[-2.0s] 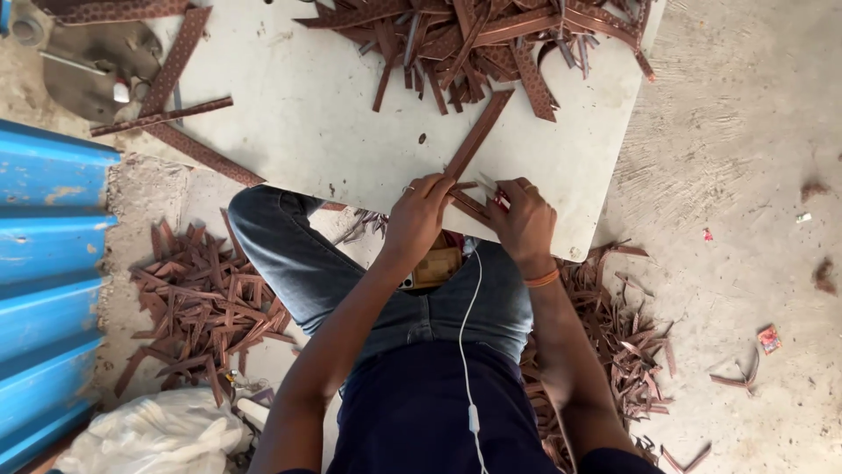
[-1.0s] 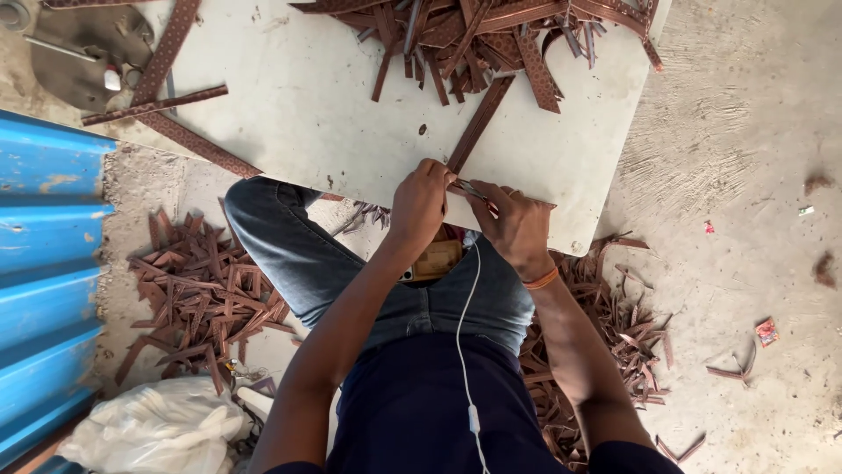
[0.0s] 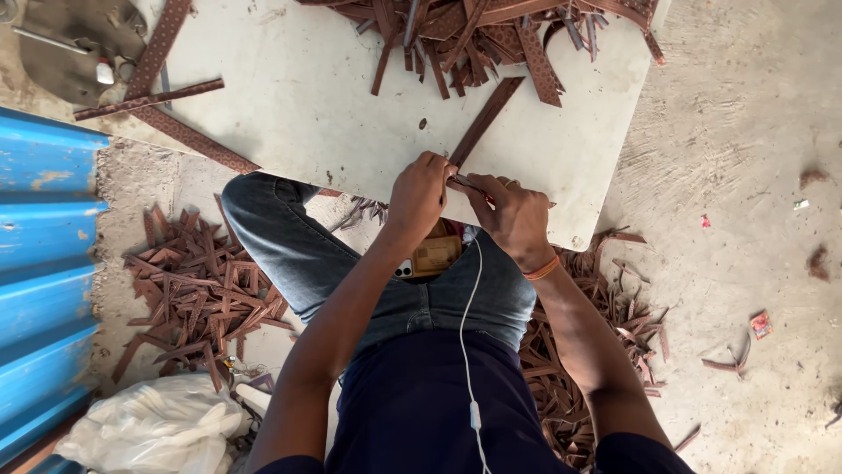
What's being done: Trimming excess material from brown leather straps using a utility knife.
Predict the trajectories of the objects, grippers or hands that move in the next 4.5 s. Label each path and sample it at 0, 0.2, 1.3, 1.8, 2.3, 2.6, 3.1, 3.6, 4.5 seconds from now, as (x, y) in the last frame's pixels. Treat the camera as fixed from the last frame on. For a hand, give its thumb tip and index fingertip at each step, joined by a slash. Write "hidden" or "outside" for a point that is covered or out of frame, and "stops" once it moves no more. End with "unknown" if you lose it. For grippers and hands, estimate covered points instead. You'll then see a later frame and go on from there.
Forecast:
left hand: (450, 169)/(445, 170) (454, 173)/(446, 174) (455, 180)/(448, 181) (446, 178)/(445, 176) (454, 203)/(449, 188) (452, 195)/(446, 183) (452, 197)/(446, 187) (448, 181)/(443, 180) (440, 183)/(440, 180)

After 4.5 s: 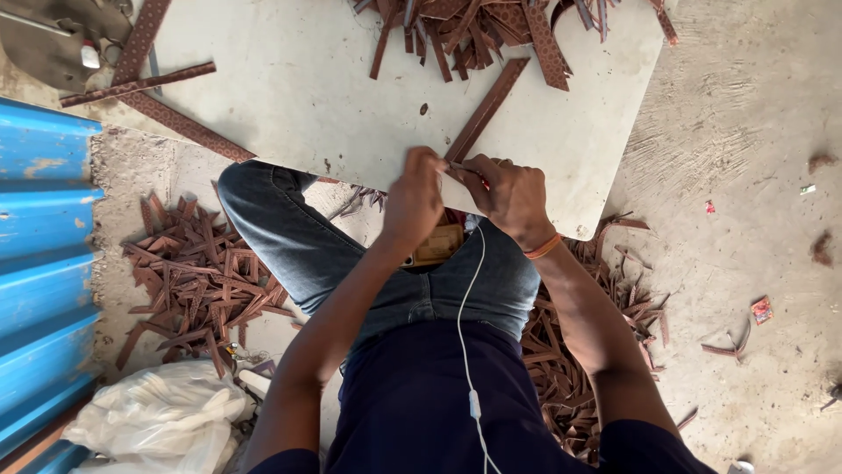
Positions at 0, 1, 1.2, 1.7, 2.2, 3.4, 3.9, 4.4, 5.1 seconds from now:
small red-handled cutter: (474, 175) (469, 171) (464, 173) (473, 176) (478, 171) (509, 44) (506, 200) (512, 178) (472, 167)
V-shaped brown leather strap: (458, 151) (459, 154) (458, 156) (457, 151) (458, 149) (164, 242) stops
left hand: (438, 169)/(437, 166) (433, 168)/(430, 165) (420, 159)/(424, 161) (416, 157)/(421, 158) (416, 159)/(421, 160) (432, 213)/(435, 208) (470, 158)/(482, 139) (450, 153)/(450, 134) (452, 168)/(449, 152)
right hand: (463, 172)/(470, 172) (455, 174)/(477, 172) (455, 177)/(475, 176) (460, 174)/(479, 176) (457, 177)/(477, 175) (504, 44)/(503, 14) (494, 184)/(492, 169) (495, 172)/(507, 163) (460, 164)/(466, 156)

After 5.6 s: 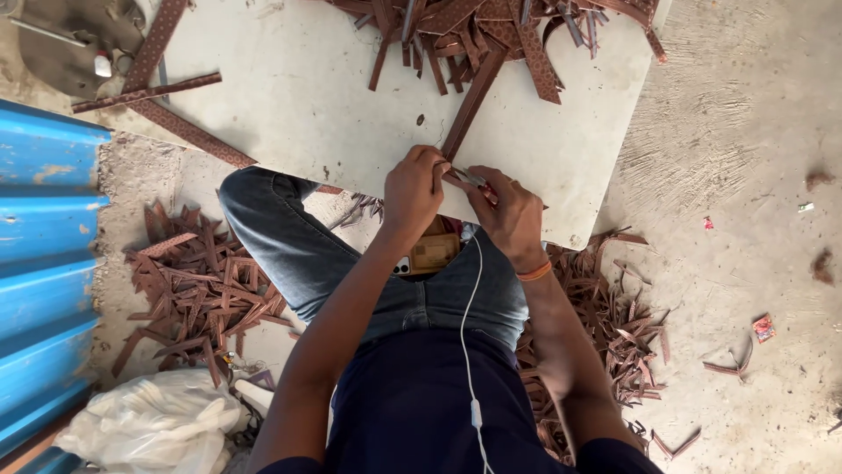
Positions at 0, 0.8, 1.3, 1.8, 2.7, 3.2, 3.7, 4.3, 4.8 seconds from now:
right hand: (470, 184)/(477, 166) (463, 187)/(475, 182) (463, 185)/(473, 184) (466, 188)/(477, 183) (461, 180)/(472, 182) (461, 181)/(473, 185) (461, 185)/(471, 172) (451, 180)/(471, 177) (453, 183)/(465, 176)

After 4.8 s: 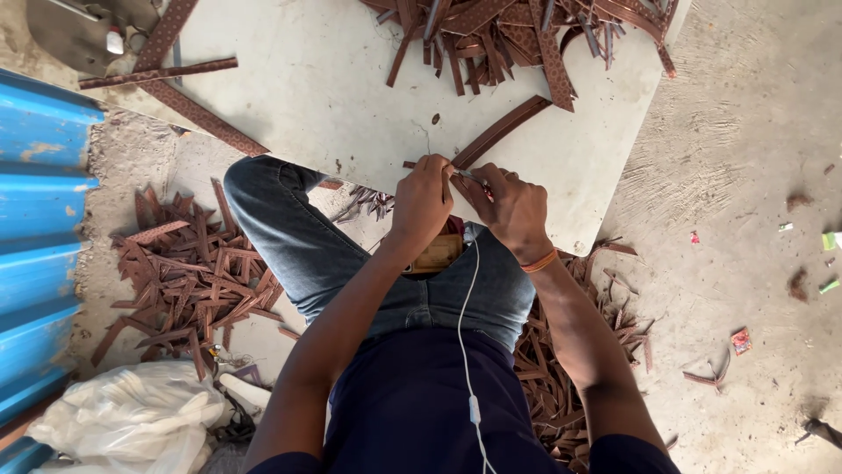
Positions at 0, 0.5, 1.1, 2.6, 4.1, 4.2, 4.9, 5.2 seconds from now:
left hand: (448, 168)/(443, 169) (448, 170)/(444, 170) (448, 168)/(443, 169) (443, 177)/(445, 164) (432, 156)/(434, 161) stops

